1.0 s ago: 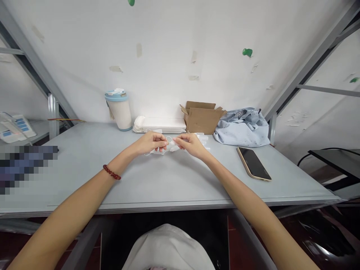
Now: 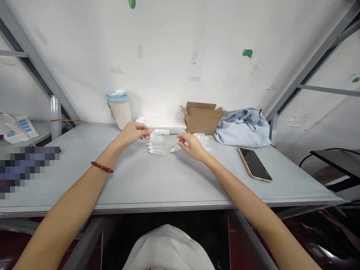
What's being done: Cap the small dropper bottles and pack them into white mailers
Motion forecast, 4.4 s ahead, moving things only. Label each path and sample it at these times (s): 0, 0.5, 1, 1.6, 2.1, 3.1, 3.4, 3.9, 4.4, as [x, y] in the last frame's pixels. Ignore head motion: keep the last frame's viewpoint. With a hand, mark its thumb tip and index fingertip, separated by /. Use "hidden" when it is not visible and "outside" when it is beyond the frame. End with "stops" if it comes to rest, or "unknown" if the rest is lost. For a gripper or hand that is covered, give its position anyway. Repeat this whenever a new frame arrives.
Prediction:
small translucent dropper bottle: [176, 149] [176, 149] [175, 150] [176, 140] [176, 137] stops
left hand: [154, 132]/[152, 134] [151, 135]/[148, 136] [146, 134]/[145, 137] [149, 137]/[156, 135] [156, 136]/[160, 135] [166, 142]/[166, 146] stops
right hand: [178, 142]/[176, 139] [186, 149]/[175, 147] [181, 150]/[175, 147] [179, 140]/[176, 138] [180, 137]/[177, 136] [179, 135]/[178, 138] stops

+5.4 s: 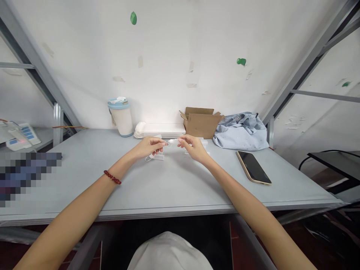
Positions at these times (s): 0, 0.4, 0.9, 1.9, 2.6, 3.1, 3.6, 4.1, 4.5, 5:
small translucent dropper bottle: [175, 142] [175, 141] [175, 142] [175, 144] [174, 146] [175, 142] [174, 145] [173, 144] [174, 144] [155, 140]
left hand: [167, 144]/[167, 148] [167, 144]/[167, 147] [166, 143]/[167, 146] [168, 145]/[167, 150] [168, 148]/[166, 153] [168, 141]/[165, 149] [169, 146]/[165, 153] [167, 142]/[165, 150] [167, 144]/[164, 149] [150, 138]/[146, 142]
right hand: [179, 139]/[177, 142] [179, 139]/[177, 142] [179, 140]/[177, 143] [179, 140]/[177, 145] [177, 142]/[175, 146] [179, 140]/[176, 142] [178, 143]/[175, 146] [177, 142]/[175, 145] [177, 142]/[175, 144] [185, 144]/[183, 145]

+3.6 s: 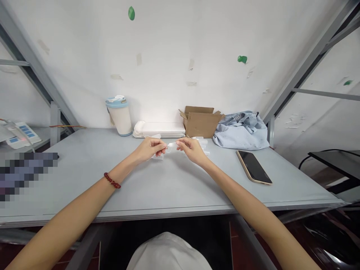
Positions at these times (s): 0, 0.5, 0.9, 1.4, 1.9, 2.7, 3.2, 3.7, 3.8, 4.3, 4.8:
small translucent dropper bottle: [173, 145] [172, 144] [173, 143] [154, 139] [155, 146] [156, 147] hidden hidden hidden hidden hidden
small translucent dropper bottle: hidden hidden hidden hidden [199, 158] [192, 159] [181, 154] [180, 152] [180, 151] [179, 149] [176, 151]
left hand: [168, 146]/[165, 153] [167, 141]/[164, 149] [167, 144]/[163, 149] [149, 137]/[145, 142] [148, 148]/[144, 151] [152, 140]/[145, 146] [169, 140]/[168, 149] [168, 143]/[166, 149] [168, 143]/[166, 149] [168, 147]/[165, 153] [171, 148]/[167, 155]
right hand: [177, 142]/[175, 145] [177, 142]/[174, 144] [177, 142]/[175, 144] [185, 144]/[183, 144] [197, 146]/[193, 150] [190, 164]/[192, 163] [177, 148]/[178, 155] [178, 148]/[175, 154] [178, 147]/[174, 152] [178, 146]/[174, 149] [175, 148]/[172, 152]

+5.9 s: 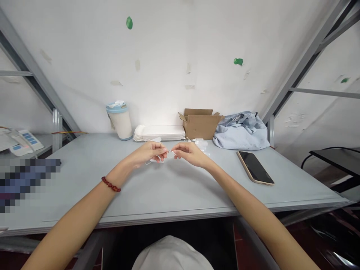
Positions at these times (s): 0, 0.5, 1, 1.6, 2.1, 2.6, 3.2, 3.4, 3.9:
small translucent dropper bottle: [175, 154] [174, 154] [174, 154] [174, 154] [175, 145] [174, 149] stops
left hand: [169, 149]/[166, 156] [170, 150]/[165, 157] [171, 152]/[166, 158] [173, 155]/[169, 160] [166, 143]/[165, 149] [169, 150]/[164, 156] [169, 152]/[165, 159] [167, 146]/[165, 155] [167, 150]/[163, 156]
right hand: [174, 152]/[171, 154] [174, 152]/[171, 154] [173, 152]/[170, 151] [172, 154]/[169, 154] [177, 144]/[176, 147] [177, 147]/[175, 150] stops

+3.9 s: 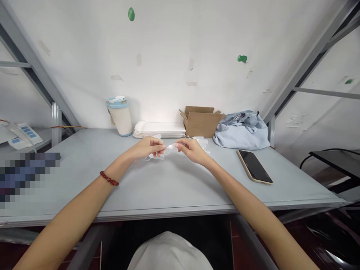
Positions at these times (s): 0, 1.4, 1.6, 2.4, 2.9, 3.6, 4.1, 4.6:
small translucent dropper bottle: [173, 146] [156, 152] [156, 151] hidden hidden hidden hidden hidden
small translucent dropper bottle: hidden hidden [198, 155] [185, 156] [179, 151] stops
left hand: [168, 147]/[163, 153] [149, 152]/[144, 156] [150, 147]/[142, 151] [165, 145]/[159, 152] [168, 140]/[168, 146] [168, 143]/[165, 149] [169, 145]/[167, 150] [169, 146]/[167, 150]
right hand: [176, 144]/[174, 148] [188, 148]/[185, 148] [195, 147]/[193, 147] [189, 158]/[191, 159] [180, 153]/[180, 154] stops

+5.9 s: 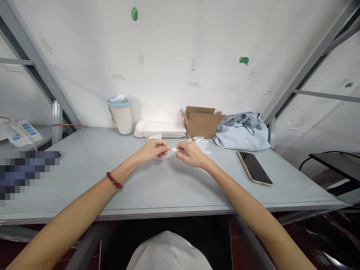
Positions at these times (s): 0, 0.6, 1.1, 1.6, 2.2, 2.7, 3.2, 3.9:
small translucent dropper bottle: [176, 151] [176, 151] [176, 149] [171, 140] [158, 139] [159, 142] stops
left hand: [171, 148]/[167, 153] [171, 150]/[168, 154] [168, 141]/[166, 149] [163, 140]/[159, 144] [153, 140]/[148, 142] [153, 143]/[149, 145] [150, 139]/[147, 140] [150, 138]/[148, 140]
right hand: [177, 152]/[178, 154] [176, 154]/[177, 154] [175, 151]/[176, 152] [179, 147]/[176, 141] [198, 146]/[190, 145] [196, 146]/[191, 143] [195, 147]/[185, 143] [191, 148]/[183, 146]

